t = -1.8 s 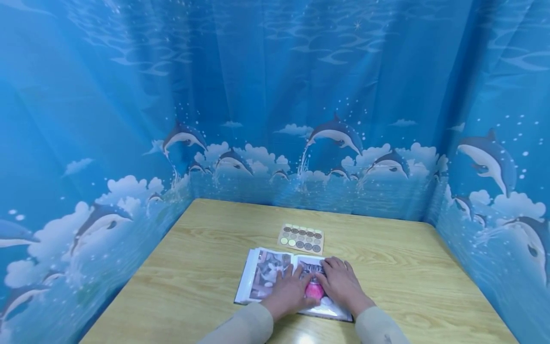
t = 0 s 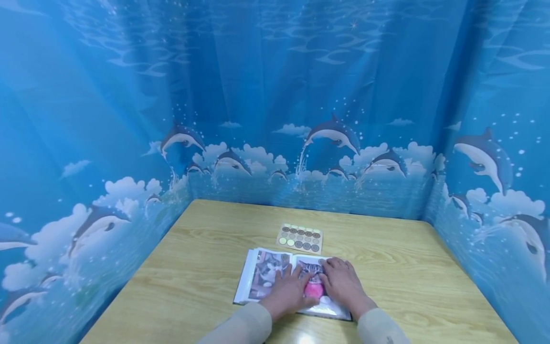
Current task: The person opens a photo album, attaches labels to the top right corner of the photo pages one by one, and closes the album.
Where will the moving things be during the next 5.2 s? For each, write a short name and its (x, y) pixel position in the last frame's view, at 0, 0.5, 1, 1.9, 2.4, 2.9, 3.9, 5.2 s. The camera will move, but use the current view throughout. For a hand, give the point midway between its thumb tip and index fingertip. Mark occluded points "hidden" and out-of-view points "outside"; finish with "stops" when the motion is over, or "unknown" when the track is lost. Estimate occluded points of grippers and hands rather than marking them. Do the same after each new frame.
left hand: (315, 287) (316, 286) (314, 285) (311, 279) (313, 273) (320, 269) (324, 268) (309, 263)
right hand: (320, 268) (330, 269) (329, 269) (331, 266) (329, 266) (327, 267) (327, 272) (322, 282)

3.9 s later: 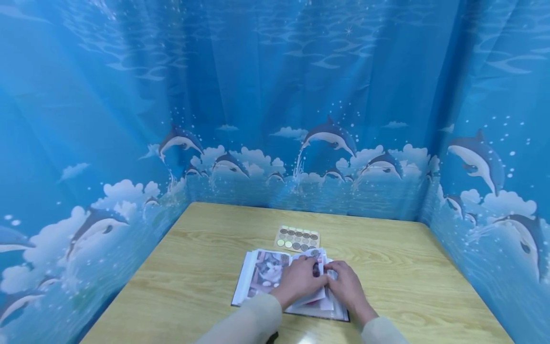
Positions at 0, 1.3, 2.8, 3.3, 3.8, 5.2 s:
left hand: (322, 269) (306, 263) (273, 260) (265, 263) (260, 266) (252, 280)

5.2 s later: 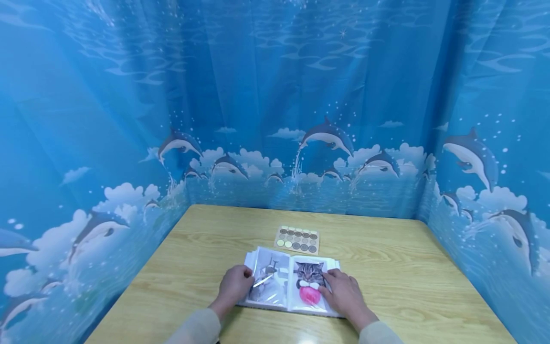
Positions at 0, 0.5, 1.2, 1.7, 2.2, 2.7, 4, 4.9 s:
left hand: (252, 280) (253, 279) (251, 281) (253, 273) (263, 247) (274, 234) (275, 244) (278, 238)
right hand: (321, 281) (320, 281) (321, 282) (325, 277) (325, 261) (322, 248) (318, 249) (319, 239)

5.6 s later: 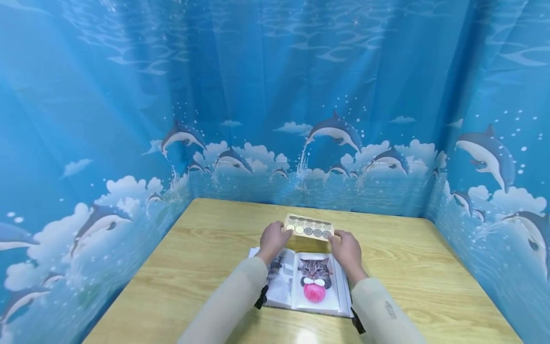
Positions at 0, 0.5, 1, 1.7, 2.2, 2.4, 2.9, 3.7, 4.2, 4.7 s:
sheet of round stickers: (308, 228) (310, 230) (312, 232) (310, 226) (307, 229) (304, 231) (302, 232) stops
left hand: (287, 228) (289, 229) (291, 233) (303, 235) (301, 236) (299, 238) (299, 241) (302, 245) stops
right hand: (332, 234) (335, 239) (338, 243) (334, 241) (334, 245) (329, 241) (309, 243) (303, 245) (306, 246) (308, 245)

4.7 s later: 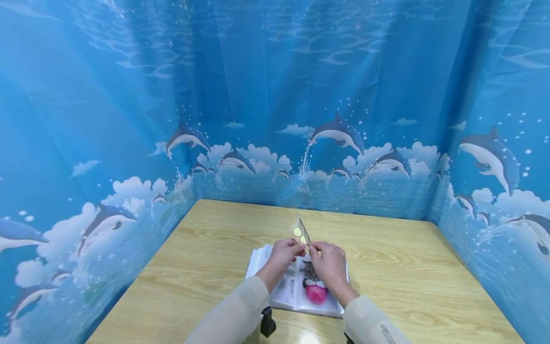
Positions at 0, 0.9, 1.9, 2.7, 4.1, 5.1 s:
small round sticker: hidden hidden (322, 247) (324, 252) (315, 249) (305, 249)
left hand: (304, 247) (302, 245) (292, 235) (292, 243) (283, 279) unknown
right hand: (310, 246) (316, 245) (327, 249) (328, 253) (319, 251) (307, 251)

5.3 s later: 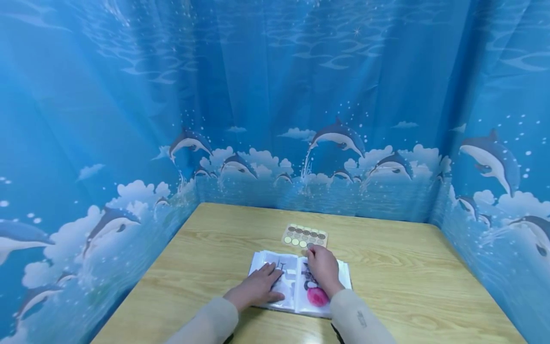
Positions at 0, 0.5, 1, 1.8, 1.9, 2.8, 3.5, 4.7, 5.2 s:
small round sticker: (304, 252) (299, 252) (295, 253) (291, 256) (291, 257) (289, 260) hidden hidden hidden
right hand: (306, 253) (301, 252) (296, 254) (293, 257) (292, 257) (291, 261) (287, 264) (284, 269) (283, 267)

